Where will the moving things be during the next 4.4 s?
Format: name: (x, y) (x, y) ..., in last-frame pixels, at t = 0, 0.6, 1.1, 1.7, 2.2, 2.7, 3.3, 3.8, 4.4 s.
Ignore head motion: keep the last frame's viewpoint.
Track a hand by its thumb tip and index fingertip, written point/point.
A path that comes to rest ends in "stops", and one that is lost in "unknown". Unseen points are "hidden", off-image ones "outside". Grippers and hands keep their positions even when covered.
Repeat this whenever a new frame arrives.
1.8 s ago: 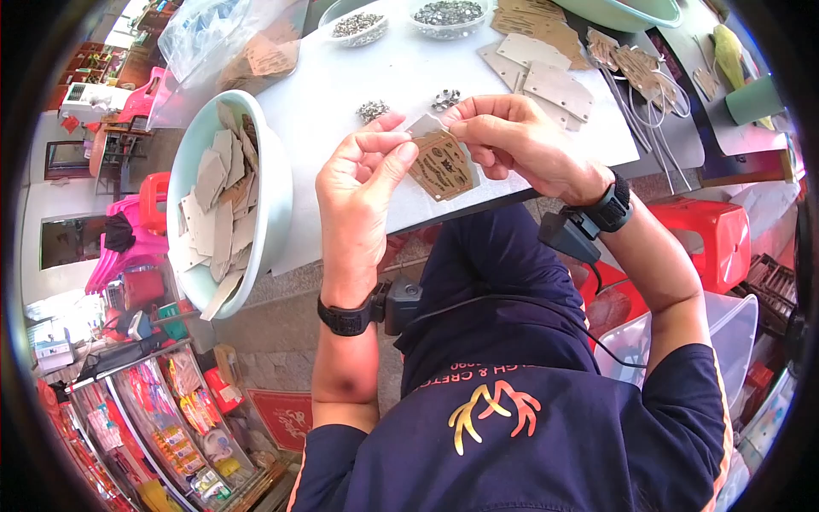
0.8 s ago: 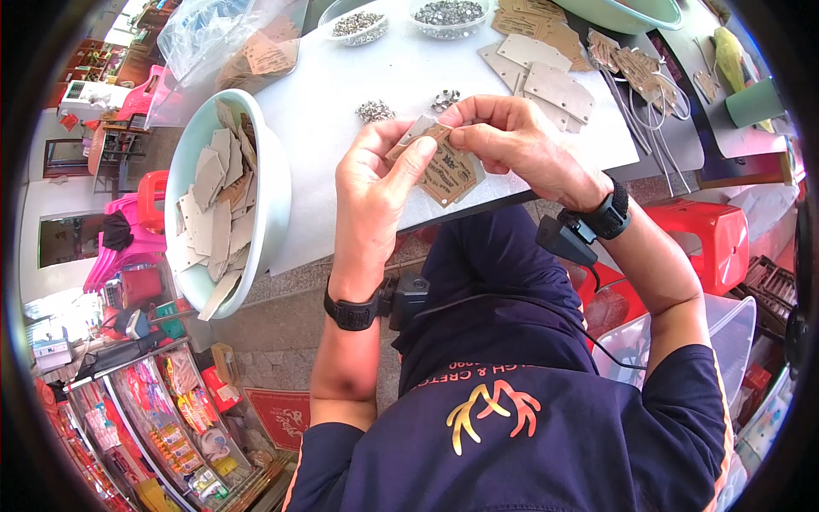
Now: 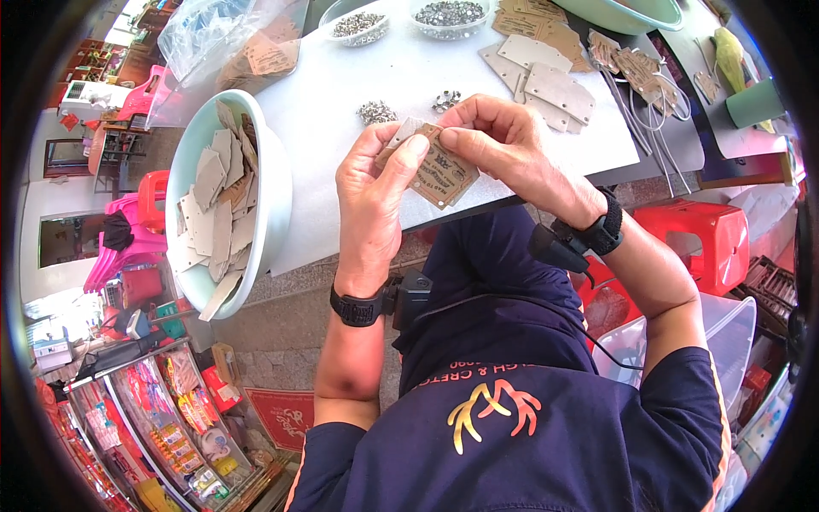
left hand: (418, 139)/(416, 127) (407, 135)/(409, 130) (395, 130)/(404, 130) (394, 138)/(403, 133) (389, 136)/(403, 134) (390, 139)/(403, 137) (391, 132)/(408, 130) (408, 136)/(422, 130) (410, 138)/(430, 138)
right hand: (446, 141)/(436, 135) (445, 160)/(443, 131) (437, 195)/(434, 134) (454, 202)/(438, 136) (457, 203)/(441, 138) (462, 207)/(440, 139) (476, 177)/(464, 137) (468, 153)/(459, 131) (471, 154)/(462, 136)

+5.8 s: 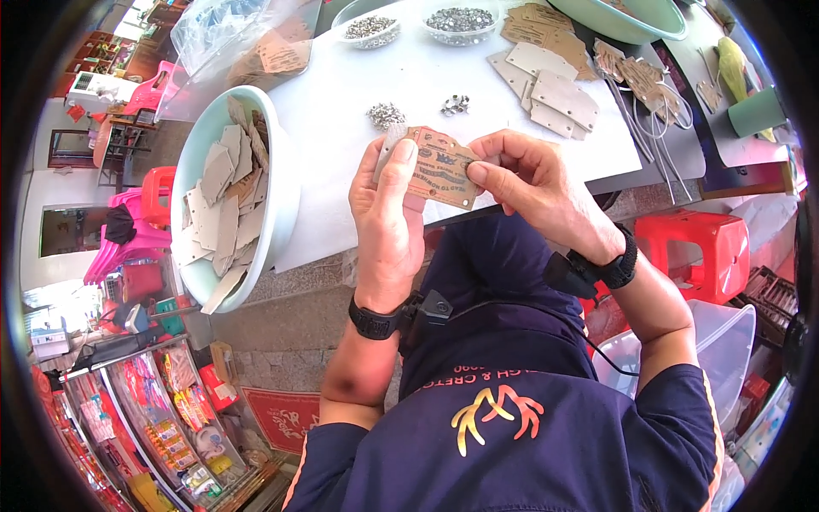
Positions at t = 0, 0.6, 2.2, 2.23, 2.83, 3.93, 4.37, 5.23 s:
brown printed tag with grey backing card: (434, 168) (412, 193) (414, 193) (414, 194) (422, 189) (421, 185) (428, 188) (393, 170)
left hand: (398, 152)/(415, 131) (383, 177)/(396, 164) (395, 172)/(402, 162) (396, 171)/(403, 161) (412, 168)/(415, 159) (418, 171)/(417, 162) (422, 175)/(413, 168) (379, 166)/(392, 148)
right hand: (474, 170)/(465, 165) (451, 196)/(446, 195) (435, 175)/(444, 165) (435, 175)/(443, 165) (434, 168)/(441, 160) (437, 169)/(431, 152) (442, 172)/(441, 162) (443, 179)/(445, 196)

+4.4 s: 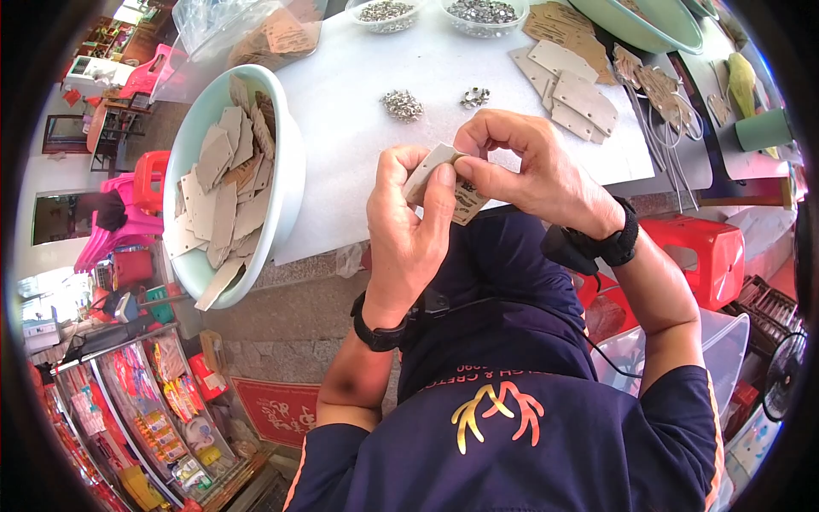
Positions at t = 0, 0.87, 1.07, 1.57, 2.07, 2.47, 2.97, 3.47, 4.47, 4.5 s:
brown printed tag with grey backing card: (450, 183) (416, 162) (407, 164) (392, 172) (382, 175) (381, 184) (381, 179) (398, 173) (428, 172) (428, 172)
left hand: (446, 169)/(435, 161) (402, 156)/(415, 138) (428, 161)/(438, 149) (409, 171)/(405, 146) (394, 172)/(395, 148) (397, 182)/(399, 161) (396, 175)/(400, 154) (419, 176)/(424, 154) (452, 180)/(451, 161) (453, 181)/(452, 162)
right hand: (467, 167)/(464, 156) (469, 174)/(466, 192) (464, 177)/(461, 191) (458, 165)/(461, 161) (478, 79)/(484, 73) (429, 95)/(436, 92) (448, 95)/(455, 94) (443, 156)/(441, 155) (477, 165)/(449, 132) (478, 166)/(449, 133)

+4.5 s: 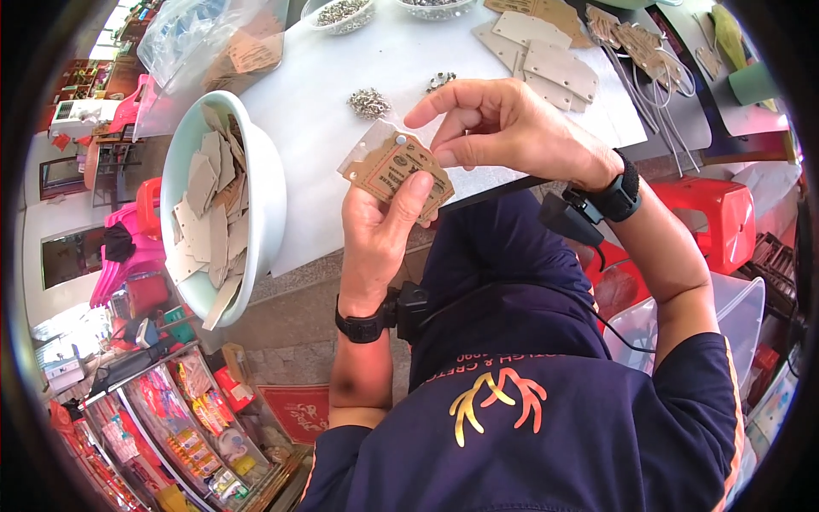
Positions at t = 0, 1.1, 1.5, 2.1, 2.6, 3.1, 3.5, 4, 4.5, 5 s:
brown printed tag with grey backing card: (397, 170) (396, 178) (393, 172) (400, 157) (405, 151) (395, 148) (399, 147) (402, 156) (387, 169) (382, 172)
left hand: (423, 175)/(422, 155) (423, 188)/(420, 163) (418, 183)/(418, 161) (428, 161)/(422, 139) (434, 161)/(431, 138) (421, 157)/(421, 135) (418, 150)/(422, 133) (418, 160)/(421, 137) (400, 170)/(401, 146) (396, 176)/(396, 150)
right hand: (446, 156)/(413, 126) (444, 169)/(416, 147) (449, 169)/(418, 133) (454, 152)/(434, 101) (461, 137)/(441, 109) (451, 149)/(441, 149) (445, 152)/(447, 143) (449, 156)/(450, 151) (437, 148)/(435, 143) (447, 65)/(455, 58)

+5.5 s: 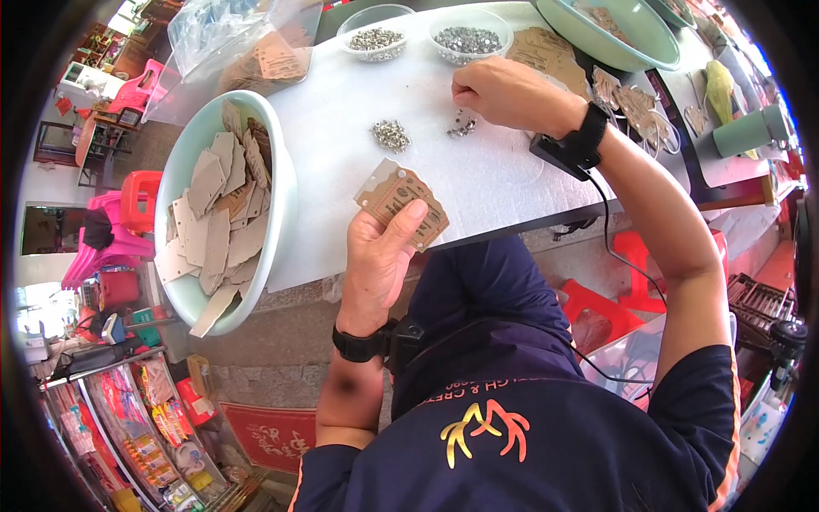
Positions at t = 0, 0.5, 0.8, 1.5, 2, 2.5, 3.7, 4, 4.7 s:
brown printed tag with grey backing card: (401, 202) (402, 202) (402, 201) (394, 155) (415, 141) (403, 151) (395, 180) stops
small silver metal rivet: hidden hidden hidden (466, 96) (461, 116) hidden (552, 209) (552, 209) hidden
left hand: (415, 207)/(418, 184) (416, 206)/(420, 186) (417, 206)/(420, 186) (409, 154)/(405, 126) (439, 141)/(434, 116) (423, 150)/(416, 123) (412, 187)/(415, 162) (417, 189)/(419, 164) (415, 190)/(421, 166)
right hand: (467, 97)/(470, 92) (463, 104)/(469, 101) (475, 95)/(478, 92) (475, 93)/(459, 92) (466, 111)/(451, 98) (474, 107)/(461, 104) (469, 106)/(473, 99) (471, 107)/(476, 101) (559, 208)/(560, 199)

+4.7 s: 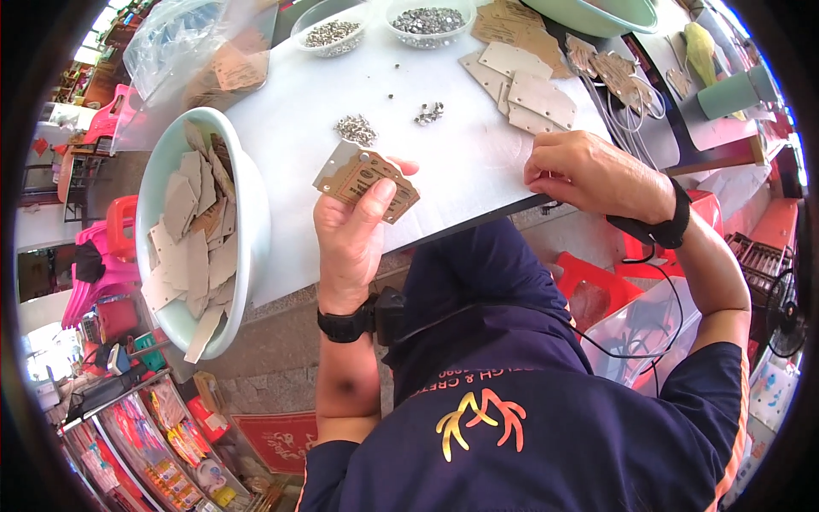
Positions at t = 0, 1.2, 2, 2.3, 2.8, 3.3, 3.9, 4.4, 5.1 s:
brown printed tag with grey backing card: (366, 180) (360, 168) (377, 165) (382, 164) (384, 163) (382, 167) (388, 167) (379, 173) (390, 191)
small silver metal rivet: hidden hidden hidden hidden hidden hidden hidden (421, 163) (437, 174)
left hand: (385, 186)/(388, 160) (380, 167)/(375, 142) (398, 159)/(394, 139) (401, 157)/(399, 137) (411, 159)/(406, 135) (413, 167)/(407, 141) (419, 171)/(413, 144) (414, 174)/(411, 150) (424, 189)/(420, 164)
right hand: (542, 187)/(542, 177) (408, 152)/(409, 156) (422, 155)/(428, 150) (426, 154)/(432, 148) (424, 153)/(426, 145) (427, 156)/(424, 150) (438, 157)/(426, 151) (432, 169)/(421, 152) (446, 179)/(437, 158)

